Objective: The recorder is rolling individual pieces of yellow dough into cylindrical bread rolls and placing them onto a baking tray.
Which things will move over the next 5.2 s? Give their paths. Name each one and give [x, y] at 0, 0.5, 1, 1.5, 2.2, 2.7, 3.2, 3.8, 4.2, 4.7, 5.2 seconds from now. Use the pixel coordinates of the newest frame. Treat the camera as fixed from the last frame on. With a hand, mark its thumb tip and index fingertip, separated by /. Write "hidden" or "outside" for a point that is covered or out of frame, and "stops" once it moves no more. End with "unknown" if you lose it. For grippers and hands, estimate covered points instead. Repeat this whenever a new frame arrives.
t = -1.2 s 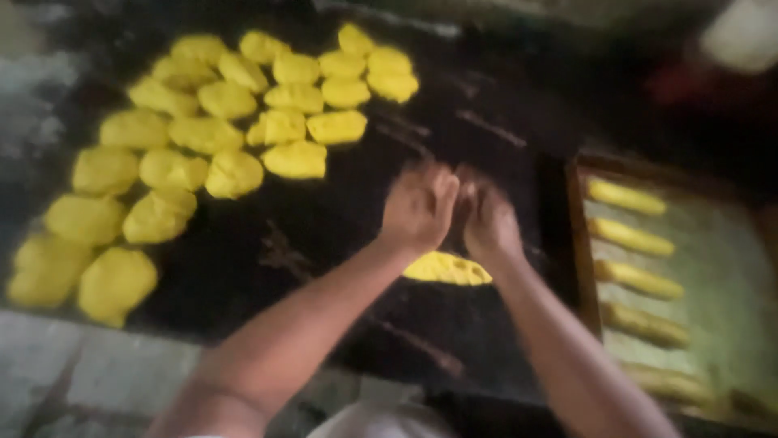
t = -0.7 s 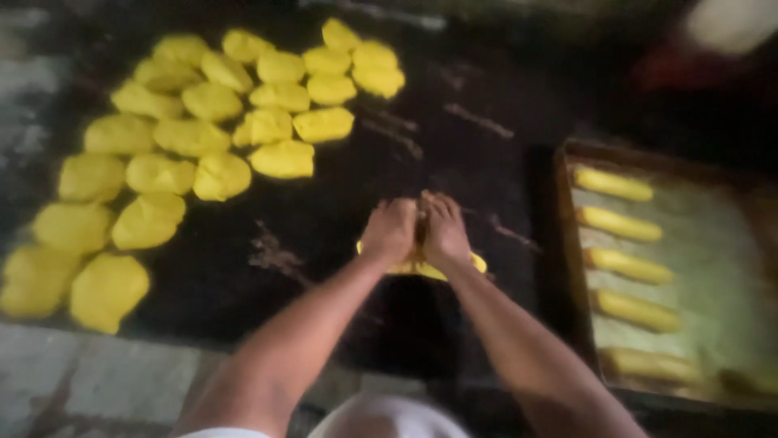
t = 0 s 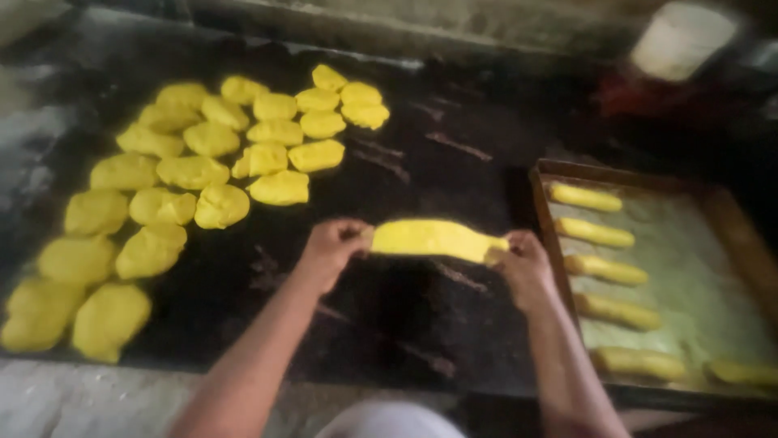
yellow dough piece: [435, 240] [414, 265] [409, 284] [421, 291] [419, 291] [416, 273] [425, 285] [414, 275] [409, 232] [415, 252] [422, 242]
left hand: [371, 246]/[373, 237] [399, 273]/[403, 267] [401, 241]/[403, 220] [429, 347]/[418, 297] [430, 244]/[425, 240] [406, 222]/[408, 233] [425, 296]/[415, 266] [423, 286]/[406, 251] [425, 216]/[416, 201] [380, 226]/[387, 214] [374, 226]/[386, 217]
right hand: [488, 254]/[498, 242] [426, 279]/[419, 267] [413, 251]/[410, 222] [434, 340]/[429, 305] [424, 280]/[424, 274] [418, 235]/[422, 232] [430, 298]/[429, 265] [427, 285]/[418, 254] [424, 228]/[422, 205] [498, 188]/[466, 179] [485, 228]/[479, 228]

